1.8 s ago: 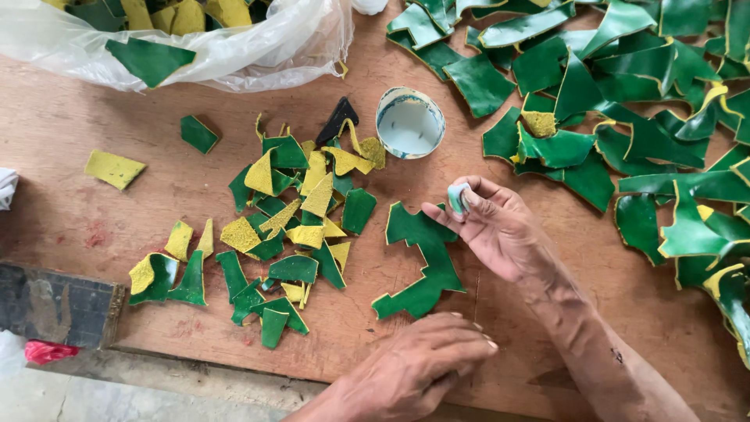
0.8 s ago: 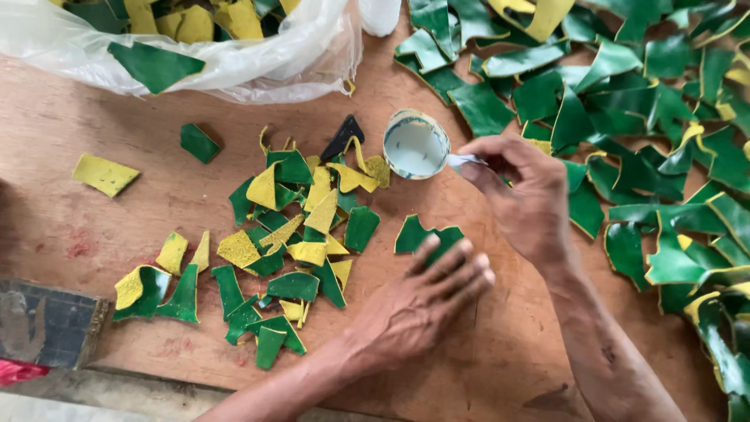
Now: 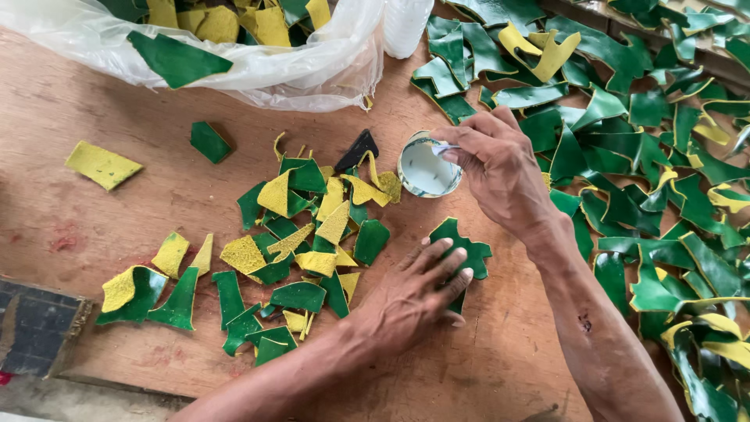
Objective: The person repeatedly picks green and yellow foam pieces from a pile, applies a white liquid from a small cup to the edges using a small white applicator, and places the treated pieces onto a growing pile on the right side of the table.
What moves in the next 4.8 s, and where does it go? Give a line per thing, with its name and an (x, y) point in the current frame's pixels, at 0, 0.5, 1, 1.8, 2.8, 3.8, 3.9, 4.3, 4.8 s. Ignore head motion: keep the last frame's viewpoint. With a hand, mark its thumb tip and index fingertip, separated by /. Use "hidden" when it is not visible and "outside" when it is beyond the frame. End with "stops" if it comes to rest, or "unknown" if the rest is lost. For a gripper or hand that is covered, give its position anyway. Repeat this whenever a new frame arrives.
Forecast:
small white cloth applicator: (443, 148) (459, 143) (475, 156) (471, 213) (457, 255) (473, 265) (466, 234) (472, 271) (452, 309)
large C-shaped green foam piece: (462, 258) (465, 256) (469, 256) (464, 249) (464, 262) (466, 256) (465, 262) (466, 269) (480, 273)
left hand: (462, 325)/(467, 270) (457, 324)/(469, 279) (457, 321)/(467, 283) (440, 320)/(461, 282) (439, 328)/(452, 294) (437, 330)/(458, 289) (437, 329)/(457, 290) (444, 312)/(444, 296) (383, 330)/(433, 296)
right hand: (448, 154)/(435, 135) (459, 141)/(458, 140) (477, 169)/(486, 154) (477, 224)/(479, 216) (478, 252)/(462, 247) (486, 269)/(482, 257) (473, 240)/(475, 231) (480, 280)/(474, 269) (468, 313)/(459, 296)

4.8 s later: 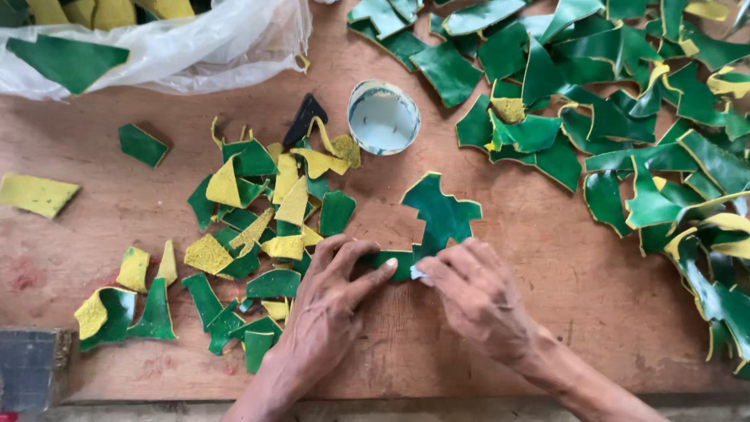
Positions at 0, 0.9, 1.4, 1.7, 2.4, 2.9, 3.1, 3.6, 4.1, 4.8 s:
small white cloth applicator: (418, 272) (419, 254) (393, 279) (395, 275) (440, 250) (437, 204) (441, 238) (459, 196) (473, 226) (504, 228)
large C-shaped green foam piece: (438, 230) (425, 248) (431, 242) (438, 226) (451, 216) (445, 226) (455, 206) (451, 219) (453, 221) (458, 204)
left hand: (351, 308)/(394, 264) (372, 301)/(374, 274) (366, 276)/(395, 241) (374, 248)/(399, 213) (416, 269)/(422, 185) (417, 266)/(427, 187) (424, 267)/(420, 201) (422, 267)/(417, 209) (416, 264)/(413, 208) (456, 256)/(408, 199)
right hand: (437, 273)/(422, 258) (416, 268)/(417, 258) (413, 294)/(401, 276) (407, 280)/(406, 268) (448, 252)/(445, 240) (459, 214)/(443, 199) (455, 241)/(448, 228) (464, 198)/(464, 188) (485, 232)/(474, 220) (509, 237)/(507, 218)

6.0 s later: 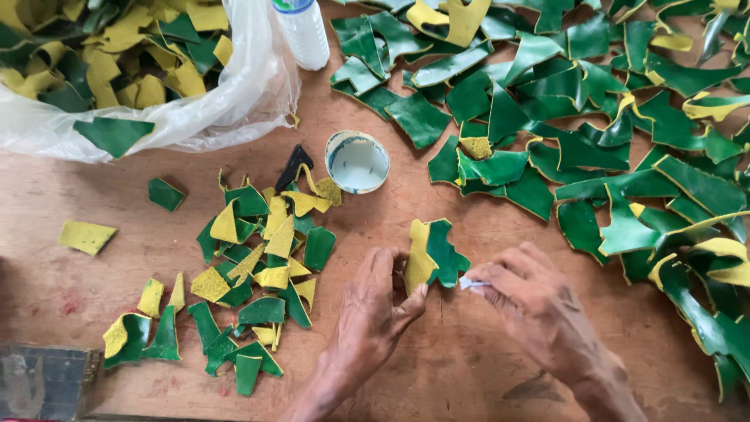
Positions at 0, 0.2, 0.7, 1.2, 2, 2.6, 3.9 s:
small white cloth applicator: (470, 284) (450, 305) (451, 323) (459, 322) (653, 404) outside (676, 383)
large C-shaped green foam piece: (434, 253) (437, 255) (448, 257) (468, 255) (662, 298) outside hidden
left hand: (424, 291)/(409, 262) (422, 288)/(412, 258) (417, 276)/(414, 227) (431, 259)/(431, 221) (621, 283)/(633, 236) outside (688, 324)/(737, 310)
right hand: (476, 289)/(471, 274) (453, 315)/(449, 294) (456, 330)/(455, 317) (457, 330)/(461, 316) (642, 407)/(672, 393) outside (662, 383)/(697, 365)

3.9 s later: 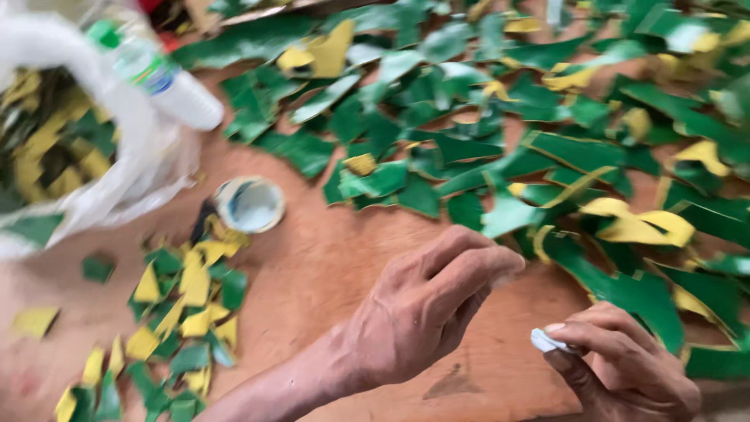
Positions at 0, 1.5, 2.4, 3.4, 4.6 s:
small white cloth applicator: (547, 341) (313, 330) (321, 325) (341, 322) (253, 211)
left hand: (495, 282)/(513, 262) (110, 261)/(103, 252) (162, 294)/(154, 262) (286, 297)/(267, 247) (257, 347)/(267, 310)
right hand: (541, 343)/(558, 320) (318, 332)/(310, 315) (328, 330)/(321, 311) (345, 325)/(342, 306) (261, 212)/(248, 207)

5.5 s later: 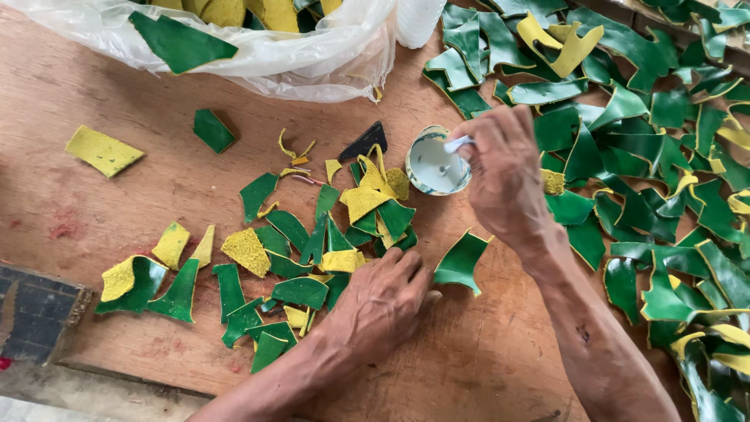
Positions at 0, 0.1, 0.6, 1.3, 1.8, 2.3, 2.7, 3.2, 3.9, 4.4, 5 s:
small white cloth applicator: (456, 144) (440, 155) (472, 248) (471, 245) (446, 279) (465, 293) (494, 241) (455, 259) (516, 299) stops
small flared green foam piece: (461, 261) (461, 261) (463, 259) (458, 265) (473, 255) (467, 261) (462, 264) (455, 262) (485, 249) (486, 245) (434, 48)
left hand: (436, 298)/(422, 282) (435, 298)/(423, 285) (418, 302)/(425, 289) (425, 302)/(424, 291) (432, 292)/(428, 286) (432, 285)/(425, 282) (434, 283)/(424, 284) (435, 284)/(424, 285) (469, 266)/(467, 262) (475, 252)/(472, 248) (409, 32)/(406, 34)
right hand: (458, 141)/(455, 137) (439, 157)/(438, 144) (478, 254)/(477, 240) (468, 253)/(470, 240) (450, 284)/(452, 270) (480, 295)/(470, 285) (491, 240)/(497, 232) (469, 265)/(463, 249) (515, 306)/(522, 292) (519, 305)/(529, 292) (513, 305)/(524, 291)

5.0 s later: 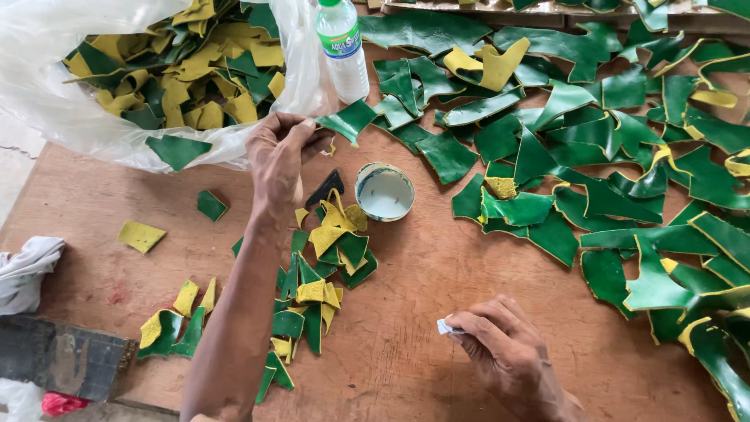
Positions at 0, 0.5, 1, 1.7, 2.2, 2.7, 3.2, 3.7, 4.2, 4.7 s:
small white cloth applicator: (448, 327) (446, 325) (446, 323) (439, 322) (445, 318) (445, 313) (450, 307) (491, 306) (471, 325) (500, 303)
small flared green foam piece: (349, 120) (367, 138) (361, 148) stops
curled green and yellow foam piece: (159, 332) (159, 332) (159, 332) (159, 332) (159, 332) (159, 332) (248, 315) (442, 322) (440, 323) (401, 313)
left hand: (310, 119)/(310, 120) (334, 140)/(334, 141) (325, 175)/(320, 162) (266, 246)/(267, 230) (331, 323)/(349, 278) (124, 349)/(115, 293) (242, 332)/(229, 317) (428, 335)/(444, 296) (407, 345)/(430, 301) (482, 354)/(459, 277)
right hand: (450, 336)/(451, 319) (448, 330)/(452, 317) (449, 329)/(452, 313) (445, 327)/(444, 313) (447, 319)/(452, 311) (444, 316)/(449, 310) (450, 308)/(458, 298) (504, 312)/(496, 294) (481, 333)/(472, 317) (513, 307)/(505, 291)

